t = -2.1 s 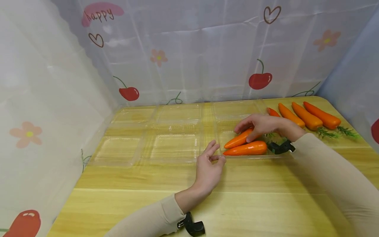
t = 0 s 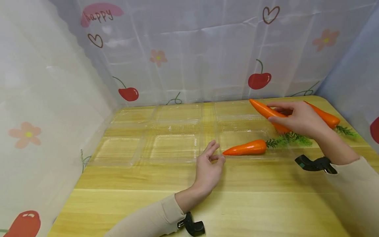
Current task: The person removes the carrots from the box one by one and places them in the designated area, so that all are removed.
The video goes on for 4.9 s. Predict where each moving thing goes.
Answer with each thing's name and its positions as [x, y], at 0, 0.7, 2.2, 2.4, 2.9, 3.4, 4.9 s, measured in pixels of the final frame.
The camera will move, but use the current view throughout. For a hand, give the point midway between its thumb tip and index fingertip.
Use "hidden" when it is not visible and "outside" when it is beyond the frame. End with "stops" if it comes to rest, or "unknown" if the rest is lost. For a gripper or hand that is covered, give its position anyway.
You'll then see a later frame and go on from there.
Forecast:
orange toy carrot: [271, 115] [297, 134] [305, 148] [308, 149] stops
right hand: [268, 112] [297, 129] [304, 142] [301, 137] [276, 133] [262, 133] [246, 148]

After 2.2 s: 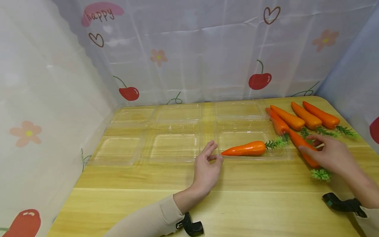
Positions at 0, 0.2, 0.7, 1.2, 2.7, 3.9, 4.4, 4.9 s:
orange toy carrot: [246, 149] [246, 149] [246, 149] [246, 149] [245, 147] [267, 119] [293, 117] [320, 128]
right hand: [304, 142] [302, 137] [277, 132] [262, 133] [246, 148] [265, 119] [292, 114] [321, 123]

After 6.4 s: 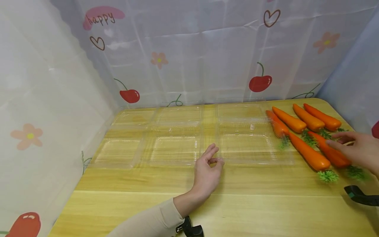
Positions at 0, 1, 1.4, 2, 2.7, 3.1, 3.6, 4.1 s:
clear plastic clamshell box: [249, 133] [249, 133] [249, 133] [250, 133] [249, 127] [247, 128] [242, 128] hidden
left hand: [222, 154] [223, 153] [222, 153] [222, 153] [222, 154] [221, 156] [217, 161] unknown
right hand: [332, 139] [284, 122] [275, 117] [274, 118] [274, 119] [273, 119] [268, 118] unknown

